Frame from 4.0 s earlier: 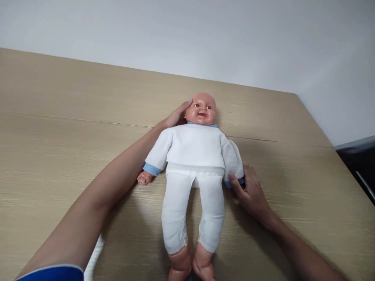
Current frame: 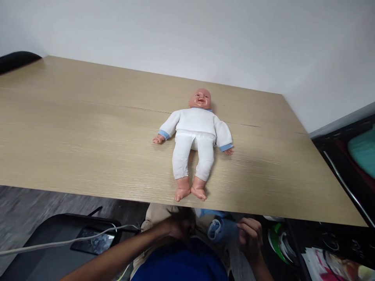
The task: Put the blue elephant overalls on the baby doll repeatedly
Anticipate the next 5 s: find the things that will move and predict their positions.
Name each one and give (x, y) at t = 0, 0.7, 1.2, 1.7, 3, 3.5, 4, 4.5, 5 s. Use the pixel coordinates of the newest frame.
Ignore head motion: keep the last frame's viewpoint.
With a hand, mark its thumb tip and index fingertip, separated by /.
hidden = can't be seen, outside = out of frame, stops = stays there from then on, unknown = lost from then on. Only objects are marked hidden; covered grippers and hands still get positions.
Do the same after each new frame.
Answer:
blue elephant overalls: (220, 227) (220, 227) (220, 227) (218, 226) (182, 137) (192, 105) (190, 103) (195, 109) (195, 120)
left hand: (192, 258)/(188, 234) (191, 239)/(186, 236) (194, 232)/(194, 221) (186, 232)/(185, 226) (230, 109)/(226, 96) (208, 84)/(213, 64) (207, 99)/(201, 93) (204, 111)/(204, 105) (198, 121)/(202, 113)
right hand: (242, 228)/(237, 228) (222, 211)/(215, 208) (226, 213)/(223, 217) (229, 216)/(222, 214) (205, 160)/(193, 118) (224, 98)/(239, 101) (221, 140)/(219, 127) (216, 126)/(217, 113) (203, 137)/(195, 122)

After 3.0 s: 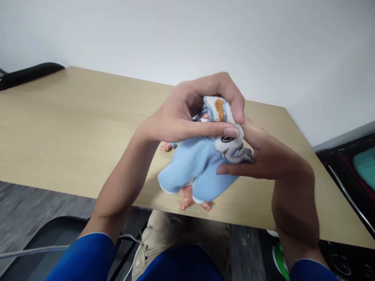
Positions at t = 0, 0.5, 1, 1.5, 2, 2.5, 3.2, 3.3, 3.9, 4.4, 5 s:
blue elephant overalls: (205, 156) (208, 126) (206, 123) (208, 126) (207, 135) (209, 134) (216, 138) (217, 142) (203, 184) (201, 170) (199, 188)
left hand: (243, 133)/(237, 118) (221, 106)/(224, 86) (219, 117)/(212, 110) (215, 126)/(214, 120) (208, 134)/(211, 126) (206, 133)/(212, 119) (198, 143)/(208, 120) (198, 160)/(209, 134) (192, 178)/(191, 168) (191, 162)/(192, 156) (186, 181)/(187, 167)
right hand: (215, 172)/(205, 133) (234, 118)/(247, 118) (229, 153)/(228, 140) (224, 139)/(225, 127) (212, 149)/(203, 134) (218, 159)/(206, 145) (225, 160)/(212, 144) (213, 164)/(207, 142) (206, 180)/(213, 178) (203, 164)/(207, 161) (201, 181)/(216, 182)

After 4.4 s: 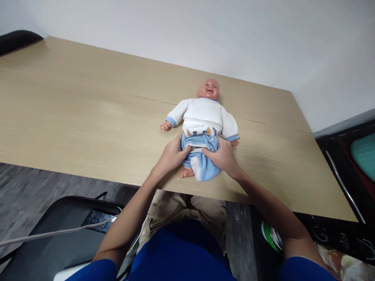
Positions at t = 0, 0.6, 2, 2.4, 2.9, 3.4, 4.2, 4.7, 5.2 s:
blue elephant overalls: (200, 152) (199, 168) (196, 154) (199, 155) (202, 157) (206, 155) (207, 152) stops
left hand: (191, 145)/(191, 139) (186, 163)/(186, 149) (183, 151)/(186, 144) (177, 149)/(178, 144) (206, 152)/(203, 140) (208, 152)/(215, 148) (211, 152)/(214, 147) (202, 162)/(206, 158) (208, 153)/(205, 149)
right hand: (202, 148)/(207, 145) (201, 162)/(216, 164) (203, 153)/(201, 143) (214, 143)/(209, 138) (216, 140)/(211, 138) (222, 149)/(217, 150) (223, 145)/(216, 147) (220, 145)/(216, 148) (214, 149)/(211, 140)

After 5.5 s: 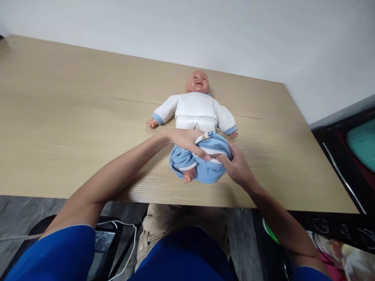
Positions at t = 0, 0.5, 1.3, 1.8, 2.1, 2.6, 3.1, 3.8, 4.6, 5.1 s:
blue elephant overalls: (201, 157) (198, 167) (199, 166) (200, 158) (199, 158) (199, 152) (198, 153) (198, 152) (197, 140) (198, 141)
left hand: (207, 160)/(204, 154) (200, 162)/(206, 151) (205, 166)/(216, 148) (203, 158)/(204, 153) (199, 166)/(199, 147) (185, 143)/(181, 140) (183, 135)/(184, 137) (182, 134)/(185, 136) (188, 106)/(183, 115) (192, 115)/(181, 121)
right hand: (213, 154)/(210, 145) (215, 171)/(216, 170) (214, 170)/(218, 161) (218, 162)/(220, 155) (216, 167)/(220, 158) (220, 139)/(219, 139) (216, 139)/(215, 139) (219, 144)/(219, 142) (217, 118)/(219, 122) (217, 118)/(213, 122)

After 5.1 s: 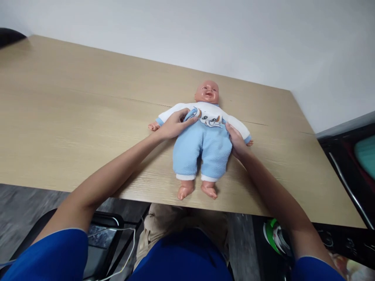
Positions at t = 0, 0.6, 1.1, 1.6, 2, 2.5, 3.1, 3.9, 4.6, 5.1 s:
left hand: (200, 119)/(189, 124) (185, 119)/(182, 125) (181, 134)/(179, 132) (183, 118)/(185, 121) (177, 113)/(180, 119) (182, 115)/(179, 120) (181, 114)/(181, 120) (178, 113)/(175, 120) stops
right hand: (224, 123)/(219, 126) (226, 126)/(223, 130) (218, 141)/(220, 138) unknown

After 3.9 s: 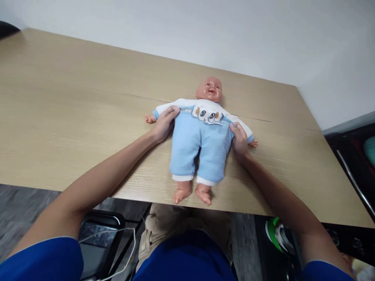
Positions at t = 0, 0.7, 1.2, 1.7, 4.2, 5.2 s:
left hand: (180, 108)/(177, 116) (182, 111)/(179, 113) (179, 111)/(178, 114) (173, 119)/(175, 115) unknown
right hand: (228, 123)/(230, 130) (186, 100)/(187, 96) (173, 108)/(169, 103) (184, 106)/(175, 102) (196, 106)/(200, 112) (231, 129)/(233, 122)

